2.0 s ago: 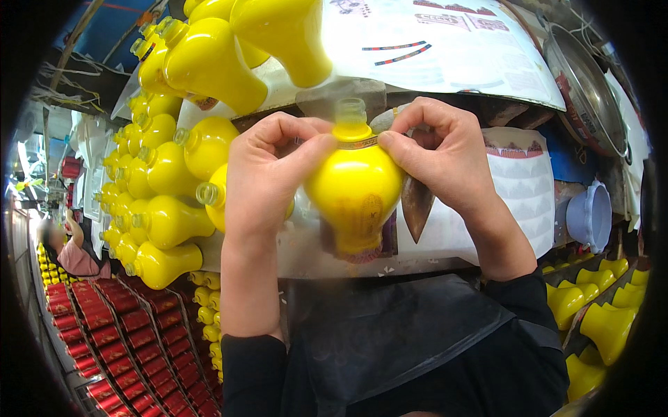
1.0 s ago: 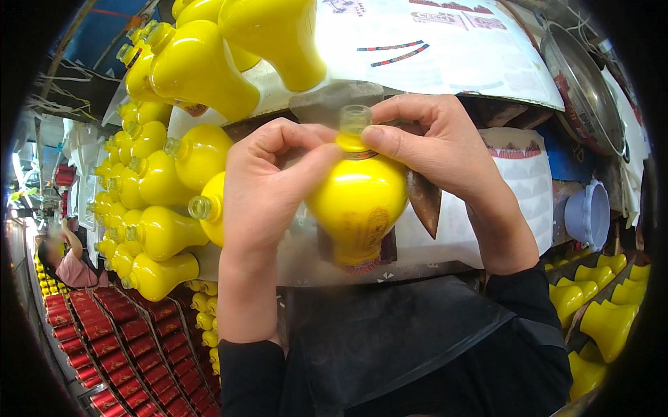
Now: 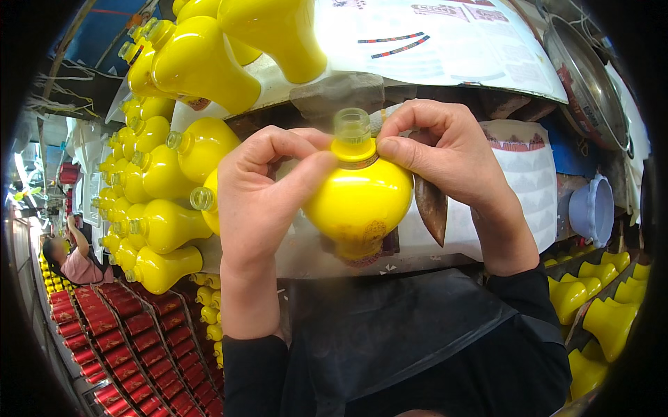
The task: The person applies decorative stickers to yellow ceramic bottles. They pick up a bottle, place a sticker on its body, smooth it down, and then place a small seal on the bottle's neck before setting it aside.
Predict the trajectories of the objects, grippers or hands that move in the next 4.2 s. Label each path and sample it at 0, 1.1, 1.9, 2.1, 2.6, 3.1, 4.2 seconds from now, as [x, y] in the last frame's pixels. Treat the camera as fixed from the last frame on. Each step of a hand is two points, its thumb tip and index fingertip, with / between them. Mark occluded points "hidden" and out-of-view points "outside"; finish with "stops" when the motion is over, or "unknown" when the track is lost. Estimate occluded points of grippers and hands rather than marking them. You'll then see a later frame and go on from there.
yellow ceramic bottle: [357, 192] [350, 209] [351, 215] [347, 216] [350, 223] [348, 225] [349, 239]
thin patterned sticker strip: [357, 164] [347, 185] [356, 193] [352, 196] [352, 198] [348, 206] [353, 216]
brown pointed scraper: [431, 203] [430, 213] [428, 220] [426, 222] [426, 228] [425, 233] [416, 261]
left hand: [326, 160]/[318, 157] [319, 182]/[317, 165] [312, 159]/[312, 141] [283, 168]/[285, 152] [321, 207]/[324, 175] [315, 202]/[345, 153] [336, 231]/[322, 186]
right hand: [380, 147]/[381, 144] [369, 184]/[361, 143] [376, 196]/[365, 155] [373, 197]/[361, 157] [372, 198]/[362, 160] [365, 205]/[362, 157] [374, 199]/[377, 189]

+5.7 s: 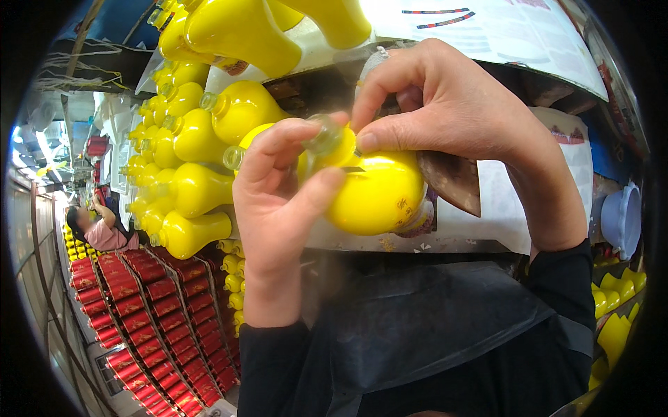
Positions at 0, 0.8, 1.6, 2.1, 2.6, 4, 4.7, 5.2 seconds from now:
yellow ceramic bottle: [373, 188] [374, 184] [364, 190] [367, 184] [372, 173] [367, 175] [359, 175] [361, 155]
thin patterned sticker strip: [352, 167] [353, 151] [355, 156] [357, 154] [358, 139] [346, 133] [344, 124] [343, 118]
brown pointed scraper: [453, 182] [445, 206] [429, 220] [434, 212] [451, 172] [434, 186] [426, 174] [435, 159]
left hand: [339, 177]/[310, 124] [342, 163]/[306, 121] [348, 170]/[313, 126] [339, 165]/[315, 132] [338, 152]/[320, 108] [336, 143]/[305, 114] [312, 134]/[295, 107] [319, 101]/[317, 80]
right hand: [366, 143]/[369, 131] [381, 141]/[374, 128] [376, 147]/[378, 137] [383, 124]/[376, 115] [373, 121]/[369, 113] [357, 120]/[358, 119] [356, 127]/[364, 112] [363, 100]/[369, 96]

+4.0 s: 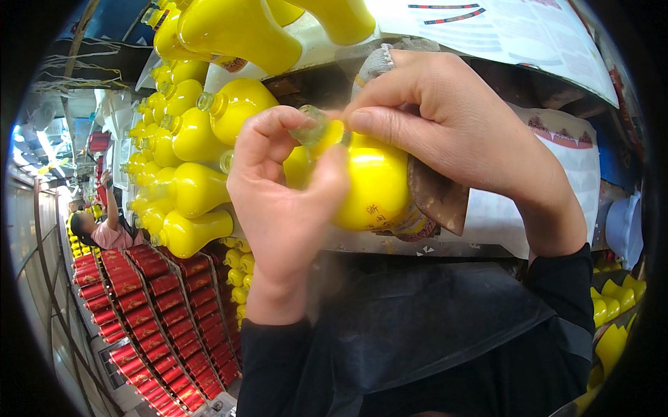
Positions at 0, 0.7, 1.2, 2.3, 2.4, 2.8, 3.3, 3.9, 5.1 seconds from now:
yellow ceramic bottle: [368, 183] [360, 182] [363, 161] [367, 161] stops
thin patterned sticker strip: [347, 138] [345, 128] [344, 121] [350, 125] [350, 125] [355, 118] [356, 116] [352, 123] [349, 127]
brown pointed scraper: [438, 196] [431, 183] [441, 167] [440, 171] [440, 171] [440, 168] [442, 171] [442, 169] [457, 144]
left hand: [336, 149]/[303, 118] [310, 139]/[292, 110] [318, 103]/[316, 80] [338, 133]/[321, 85] [338, 133]/[321, 85] [341, 133]/[324, 83] [342, 126]/[321, 87] [340, 129]/[318, 88] [338, 137]/[317, 87]
right hand: [359, 125]/[360, 123] [358, 131]/[366, 114] [366, 102]/[372, 97] [363, 110]/[370, 93] [362, 110]/[370, 93] [365, 97]/[369, 94] [373, 99]/[369, 101] [369, 104]/[365, 95] [370, 117]/[371, 97]

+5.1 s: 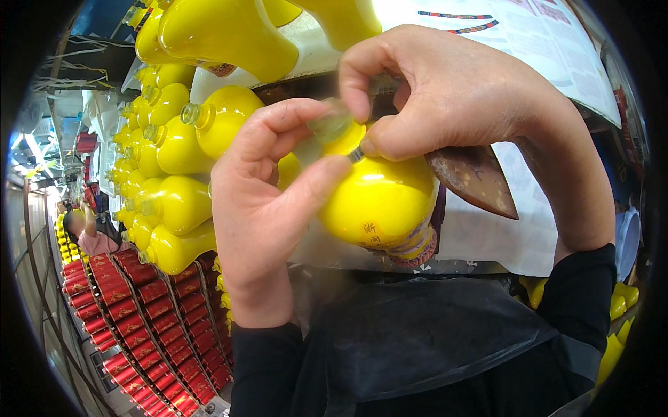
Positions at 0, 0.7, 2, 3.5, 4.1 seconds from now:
thin patterned sticker strip: [356, 155] [354, 164] [363, 172] hidden [359, 173]
brown pointed scraper: [473, 180] [459, 213] [468, 213] [454, 223] [454, 221]
right hand: [381, 146]/[380, 119] [377, 151]/[380, 117] [370, 158]/[371, 121] [381, 152]/[393, 135] [364, 156]/[375, 138]

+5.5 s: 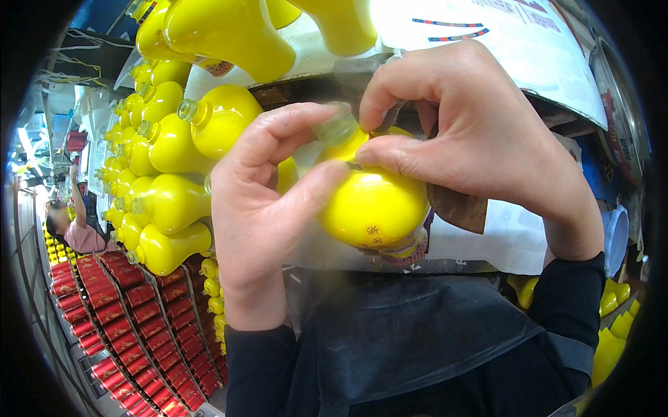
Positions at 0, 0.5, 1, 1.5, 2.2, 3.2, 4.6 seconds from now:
yellow ceramic bottle: [373, 196] [375, 195] [375, 194] [371, 191] [372, 192] [374, 192] [377, 226]
thin patterned sticker strip: [355, 165] [363, 154] [363, 146] [353, 145] [355, 148] [355, 142] [361, 193]
brown pointed scraper: [458, 206] [464, 204] [459, 203] [454, 201] [453, 202] [447, 205] [463, 235]
left hand: [339, 173]/[324, 112] [343, 169]/[327, 114] [359, 160]/[332, 112] [340, 157]/[316, 108] [344, 162]/[316, 111] [346, 148]/[313, 111] [331, 190]/[332, 143]
right hand: [376, 154]/[378, 127] [381, 136]/[369, 123] [383, 134]/[369, 121] [377, 128]/[363, 118] [374, 132]/[359, 120] [373, 133]/[359, 123] [389, 172]/[378, 148]

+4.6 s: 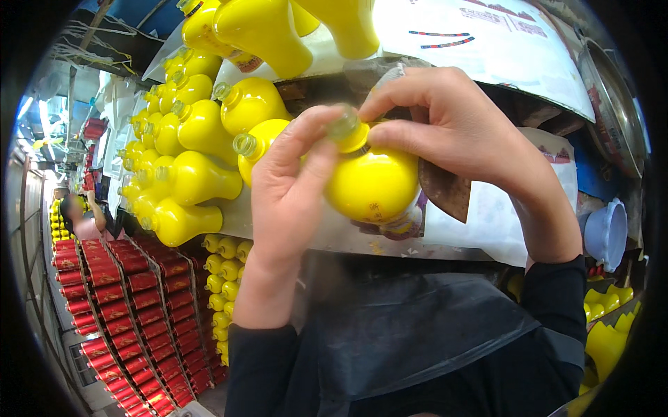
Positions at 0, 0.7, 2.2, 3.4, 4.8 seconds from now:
yellow ceramic bottle: [372, 179] [371, 198] [290, 254] [308, 245] [318, 229]
thin patterned sticker strip: [359, 151] [361, 164] [290, 239] hidden [311, 225]
brown pointed scraper: [446, 190] [439, 243] [357, 293] [363, 308] hidden
left hand: [335, 145]/[337, 111] [347, 159]/[339, 144] [285, 238]/[275, 235] [296, 226]/[285, 220] [299, 225]/[291, 227]
right hand: [380, 134]/[373, 119] [400, 176]/[381, 159] [305, 237]/[294, 212] [334, 251]/[322, 225] [339, 268]/[318, 266]

